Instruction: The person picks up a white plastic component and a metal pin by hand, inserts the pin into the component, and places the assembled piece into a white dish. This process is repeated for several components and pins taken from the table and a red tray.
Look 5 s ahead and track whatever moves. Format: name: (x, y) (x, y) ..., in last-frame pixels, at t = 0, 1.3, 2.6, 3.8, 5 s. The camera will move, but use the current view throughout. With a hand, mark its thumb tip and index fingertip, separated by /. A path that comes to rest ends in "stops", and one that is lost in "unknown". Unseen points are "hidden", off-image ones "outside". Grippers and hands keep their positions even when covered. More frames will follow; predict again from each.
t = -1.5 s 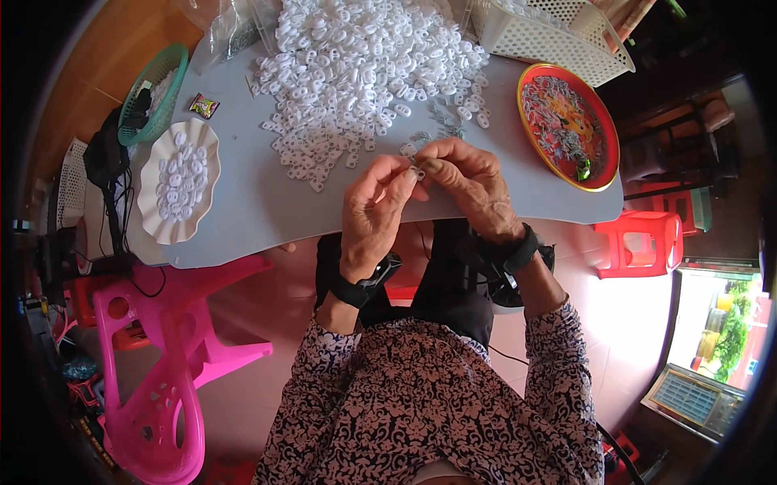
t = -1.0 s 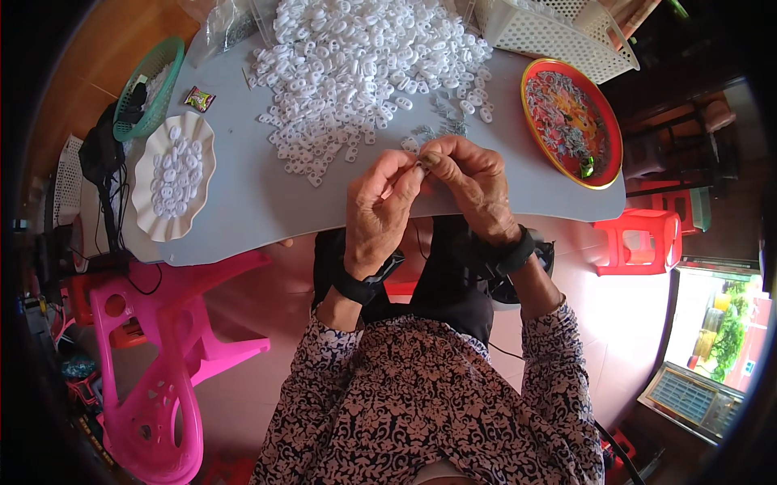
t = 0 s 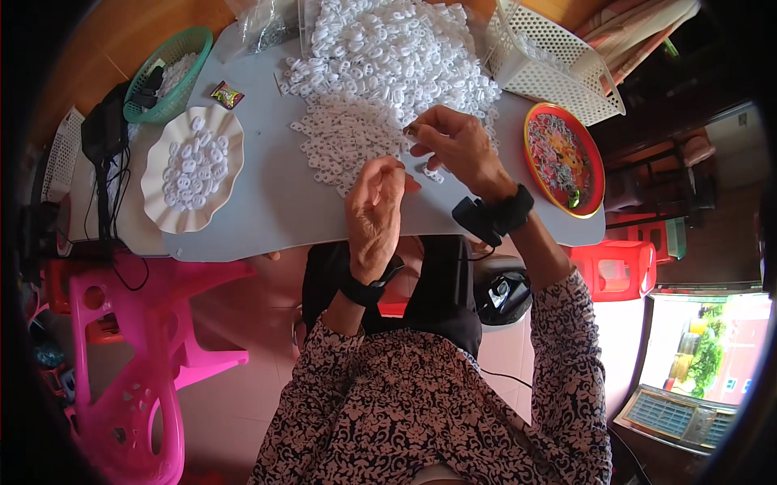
small white plastic insert: (407, 130) (425, 188) (429, 192) (425, 200) hidden
white oval plastic shell: hidden (415, 173) (430, 182) (427, 195) hidden
left hand: (400, 173)/(401, 166) (408, 171)/(415, 169) (421, 175)/(418, 182) (420, 182)/(414, 185) (416, 176)/(420, 184)
right hand: (418, 131)/(413, 136) (437, 187)/(427, 177) (441, 193)/(432, 175) (425, 208)/(431, 192) (565, 62)/(556, 64)

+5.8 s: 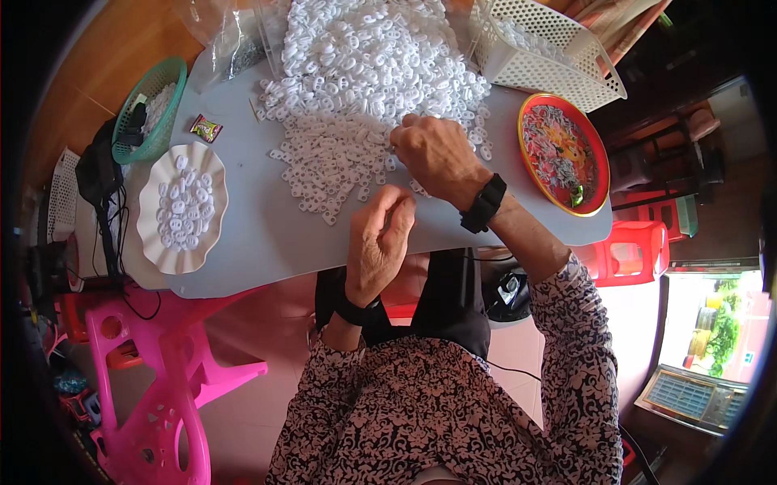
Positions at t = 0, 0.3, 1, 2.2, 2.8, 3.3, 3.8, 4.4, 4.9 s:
small white plastic insert: hidden hidden hidden (408, 185) (404, 192) (408, 194) (407, 194) (417, 206) (418, 205)
left hand: (411, 201)/(409, 206) (407, 199)/(407, 202) (403, 195)/(406, 198) (407, 189)/(412, 190) (399, 193)/(401, 194) (403, 195)/(405, 193) (404, 196)/(404, 196) (414, 205)/(414, 204) (415, 207)/(415, 203)
right hand: (403, 148)/(410, 148) (405, 141)/(413, 144) (407, 143)/(397, 132) (419, 182)/(413, 180) (447, 162)/(447, 161) (448, 162)/(448, 162) (442, 159)/(447, 157) (437, 196)/(429, 189) (434, 197)/(429, 180)

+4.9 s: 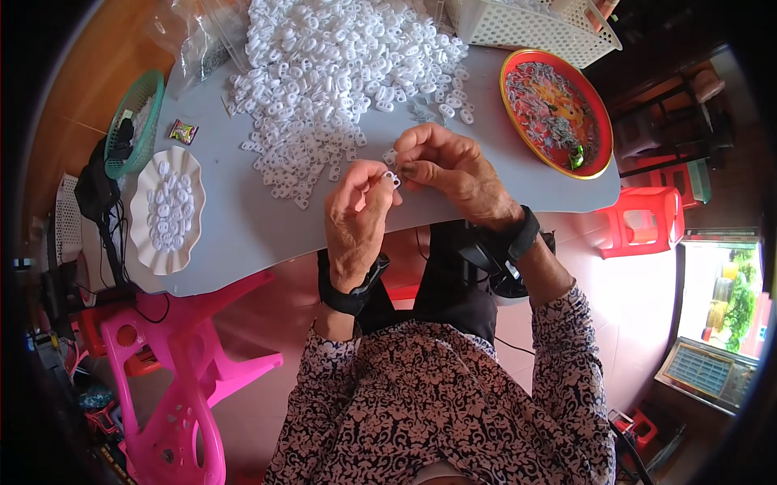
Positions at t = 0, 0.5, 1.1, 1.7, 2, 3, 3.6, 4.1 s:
small white plastic insert: (392, 179) (394, 180) (402, 183) (397, 178) (397, 174) hidden (381, 125) (380, 127)
left hand: (389, 181)/(389, 177) (389, 181)/(390, 179) (404, 187)/(401, 184) (397, 182)/(396, 180) (398, 180)/(398, 174) (359, 171)/(355, 153) (367, 165)/(365, 151) (376, 165)/(369, 147)
right hand: (407, 168)/(401, 151) (404, 176)/(399, 153) (410, 178)/(404, 176) (411, 167)/(404, 172) (407, 164)/(403, 170) (389, 125)/(386, 118) stops

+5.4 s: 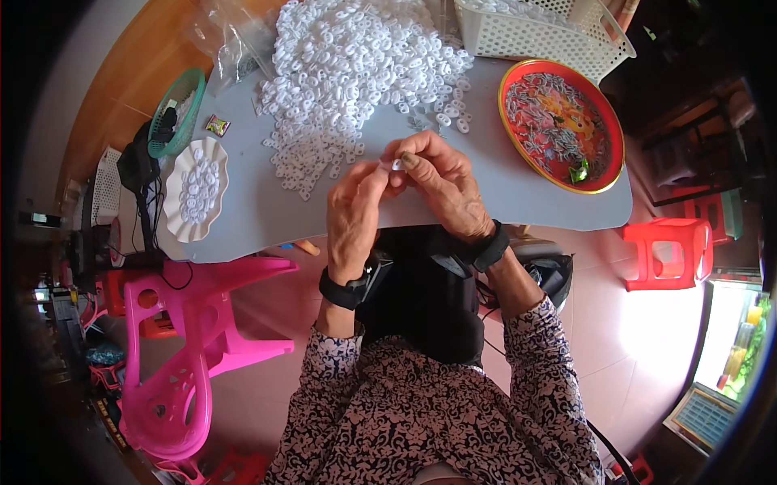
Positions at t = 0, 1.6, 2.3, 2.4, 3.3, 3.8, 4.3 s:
small white plastic insert: (397, 165) (402, 185) (396, 183) (396, 182) (399, 156) (401, 166) (395, 190)
left hand: (380, 166)/(393, 174) (374, 167)/(393, 177) (376, 160)/(381, 168) (377, 160)/(381, 167) (397, 165)/(397, 172) (377, 163)/(387, 160) (373, 170)/(384, 178)
right hand: (411, 154)/(399, 156) (411, 179)/(407, 168) (404, 180)/(406, 157) (405, 179)/(407, 157) (412, 160)/(412, 151) (414, 169)/(411, 158) (403, 185)/(399, 175)

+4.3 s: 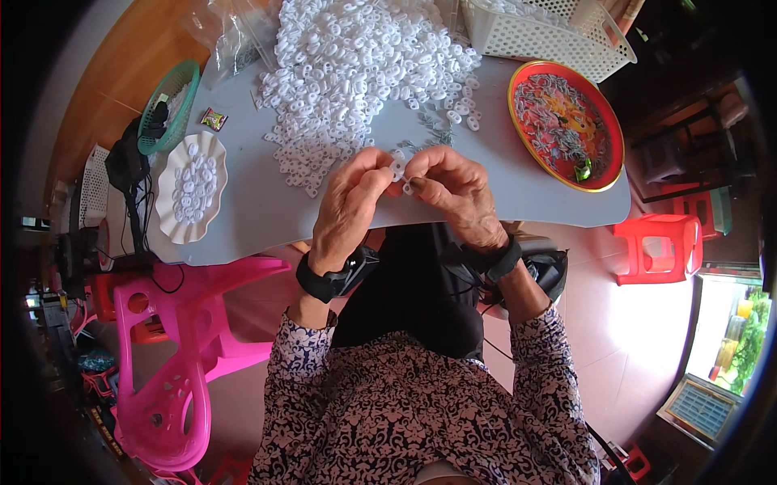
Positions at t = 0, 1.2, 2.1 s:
right hand: (417, 183)/(412, 172) (407, 187)/(397, 164) (405, 188)/(402, 161)

